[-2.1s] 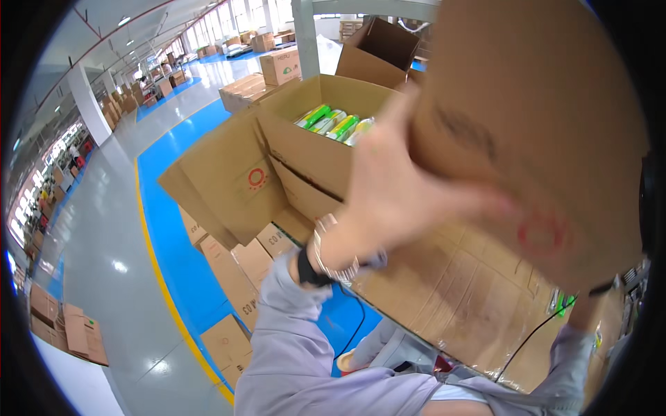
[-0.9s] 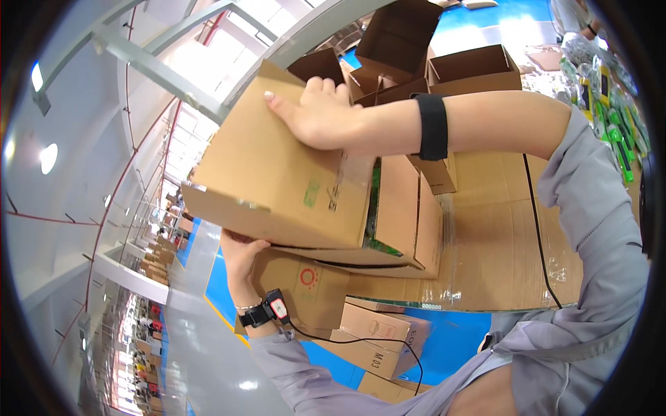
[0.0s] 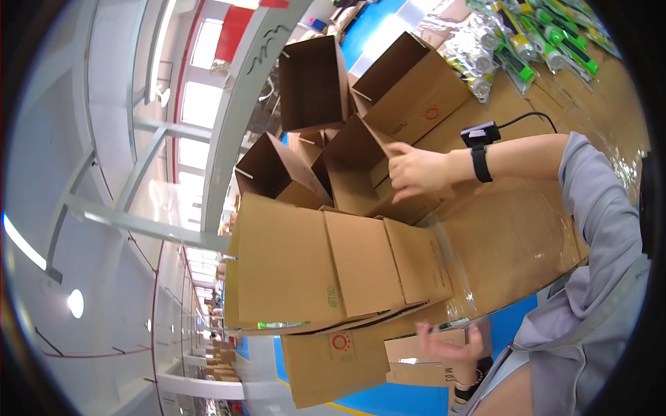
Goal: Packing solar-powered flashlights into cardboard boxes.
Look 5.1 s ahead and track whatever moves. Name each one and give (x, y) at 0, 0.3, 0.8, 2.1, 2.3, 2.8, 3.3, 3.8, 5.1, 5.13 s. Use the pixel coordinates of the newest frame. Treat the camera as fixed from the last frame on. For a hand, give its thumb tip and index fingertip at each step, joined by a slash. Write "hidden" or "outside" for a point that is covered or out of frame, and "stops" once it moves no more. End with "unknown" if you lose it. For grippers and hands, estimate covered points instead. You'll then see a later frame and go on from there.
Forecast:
open cardboard box: (373, 175) (398, 157) (551, 151) (605, 121) (608, 112) (610, 130) (614, 138) (612, 117) (611, 127) (612, 127)
bagged green and yellow flashlight bundle: (570, 52) (570, 52) (570, 52) (570, 52) (570, 52) (573, 45) (617, 87) (599, 142) (586, 164) (587, 164)
left hand: (470, 328)/(427, 331) (476, 335)/(440, 336) (507, 310)/(472, 305) (593, 223)/(526, 170) (602, 221)/(551, 157) (597, 222)/(575, 232) (605, 216)/(590, 176) (622, 220)/(602, 175) (619, 233)/(595, 189) (619, 232)/(595, 188)
right hand: (401, 203)/(410, 188) (438, 148)/(443, 143) (614, 78)/(613, 100) (576, 44)/(578, 49) (582, 45)/(591, 58) (578, 51)/(582, 56) unknown

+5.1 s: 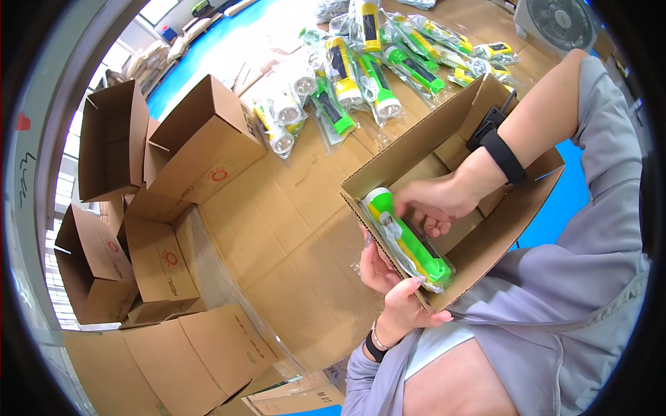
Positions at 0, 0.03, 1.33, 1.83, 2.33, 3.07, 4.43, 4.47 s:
open cardboard box: (453, 198) (454, 197) (442, 196) (440, 196) (439, 196) (435, 195) (440, 179) (440, 179)
bagged green and yellow flashlight bundle: (408, 239) (409, 238) (398, 238) (392, 236) stops
left hand: (453, 312)/(415, 281) (453, 311)/(415, 280) (441, 316)/(403, 284) (441, 319)/(403, 285) (421, 298)/(390, 281) (449, 307)/(409, 280) (285, 103)/(274, 117) (285, 102)/(276, 115)
right hand: (396, 219)/(400, 234) (391, 213)/(399, 233) (404, 250)/(432, 248) (401, 269)/(419, 260) (369, 226)/(398, 240) (365, 216)/(400, 227) (511, 151)/(514, 141) (511, 151)/(514, 141)

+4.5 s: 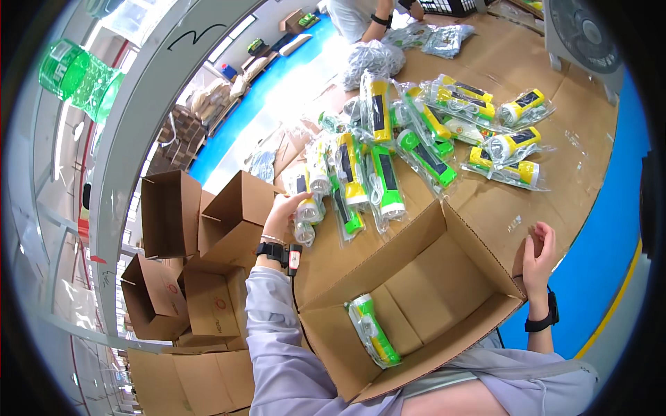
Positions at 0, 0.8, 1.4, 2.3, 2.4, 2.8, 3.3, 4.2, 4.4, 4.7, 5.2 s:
bagged yellow and green flashlight bundle: (305, 198) (312, 201) (319, 213) (249, 247) (248, 277) (231, 338) (275, 353) (271, 343) (282, 357) (277, 352) (326, 345)
left hand: (308, 192)/(304, 201) (308, 190)/(312, 191) (324, 207)/(320, 213) (227, 209)/(258, 212) (223, 242)/(258, 239) (211, 327)/(241, 299) (265, 357)/(273, 298) (282, 360)/(260, 305) (288, 352)/(283, 326) (269, 342)/(266, 313) (293, 343)/(299, 306)
right hand: (531, 238)/(537, 225) (529, 235)/(532, 227) (528, 232)/(530, 226) (530, 231)/(531, 227) (533, 229)/(534, 222) (575, 235)/(579, 210) (352, 391)/(292, 362) (298, 390)/(285, 357) (321, 382)/(293, 340) (315, 375)/(308, 341) (342, 381)/(348, 355)

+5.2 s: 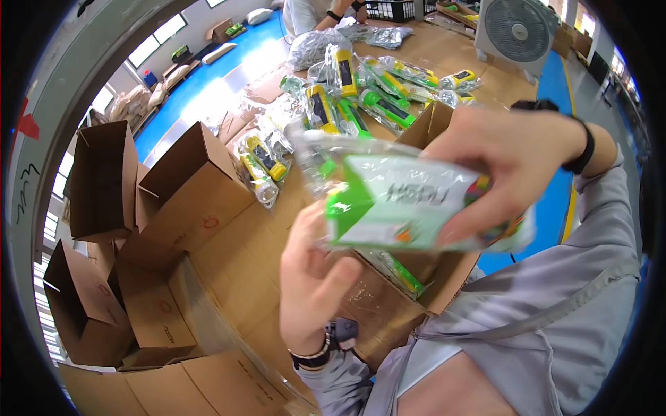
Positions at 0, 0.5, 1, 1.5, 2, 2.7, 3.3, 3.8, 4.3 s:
open cardboard box: (432, 213) (429, 213) (429, 211) (419, 210) (393, 215) stops
bagged yellow and green flashlight bundle: (421, 203) (423, 226) (411, 253) (405, 256) (408, 249) (406, 253) (394, 266) (389, 274) (392, 272)
bagged yellow flashlight with label card: (258, 177) (258, 177) (258, 177) (258, 177) (258, 177) (261, 169) (262, 171) (262, 171) (239, 213)
left hand: (357, 247)/(339, 207) (364, 257)/(368, 208) (363, 259)/(357, 211) (364, 261)/(362, 208) (353, 252)/(352, 205) (279, 189)/(263, 185) (277, 185)/(262, 185) (266, 187)/(264, 182) (181, 248)/(175, 219)
right hand: (459, 240)/(447, 207) (417, 236)/(431, 215) (430, 278)/(423, 261) (427, 288)/(426, 261) (429, 273)/(424, 248) (426, 273)/(429, 260) (411, 288)/(416, 272) (405, 297)/(412, 277) (291, 193)/(236, 144)

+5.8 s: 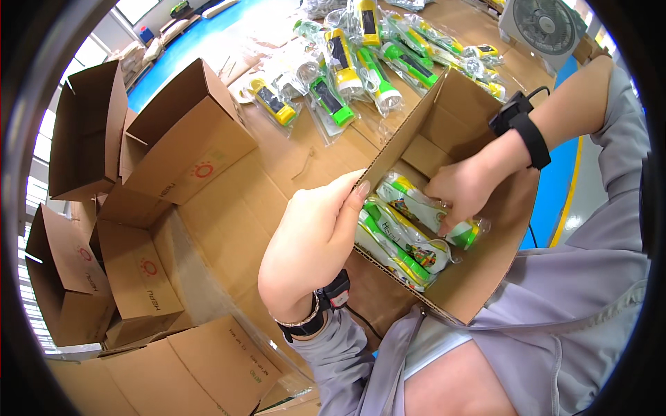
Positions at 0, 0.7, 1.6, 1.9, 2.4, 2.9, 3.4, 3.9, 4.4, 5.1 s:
bagged yellow flashlight with label card: (427, 210) (425, 213) (424, 210) (419, 209) (422, 209) (454, 196) (454, 191) (396, 196) (476, 203) (421, 209)
left hand: (363, 192)/(365, 185) (360, 190)/(363, 183) (359, 184)/(356, 187) (361, 187)/(357, 188) (355, 187)/(356, 183) (369, 204)/(365, 146) (429, 207)/(293, 99) (353, 151)/(268, 124) (365, 190)/(361, 185) (346, 198)/(350, 189)
right hand: (441, 236)/(448, 206) (438, 240)/(438, 221) (456, 237)/(461, 221) (441, 238)/(454, 219) (424, 230)/(424, 230) (457, 187)/(459, 197) (468, 173)/(479, 180) (440, 243)/(409, 204) (471, 208)/(479, 178) (433, 225)/(436, 206)

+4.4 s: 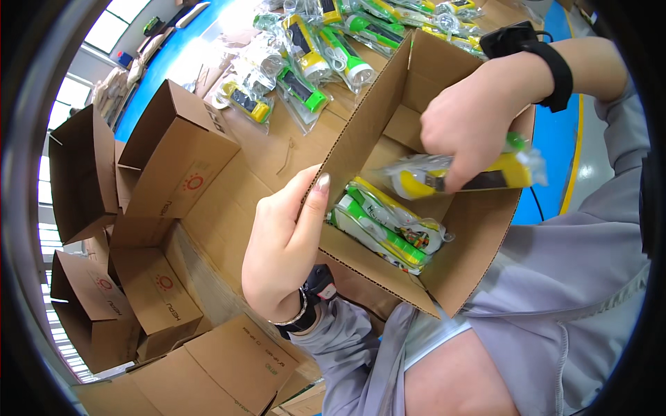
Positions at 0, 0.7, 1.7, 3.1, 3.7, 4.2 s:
open cardboard box: (421, 177) (409, 171) (370, 206) (386, 189) (421, 123) (413, 138)
bagged green and yellow flashlight bundle: (378, 233) (378, 233) (378, 233) (378, 233) (344, 258) (341, 258)
bagged yellow flashlight with label card: (463, 174) (410, 184) (375, 211) stops
left hand: (333, 178)/(334, 172) (314, 189)/(323, 178) (265, 214)/(266, 195) (374, 236)/(350, 240) (354, 232)/(344, 264) (337, 236)/(334, 262)
right hand: (459, 180)/(467, 144) (424, 199)/(428, 178) (411, 184)/(339, 167) (336, 53)/(339, 53) (392, 119)/(342, 103) (371, 113)/(341, 97)

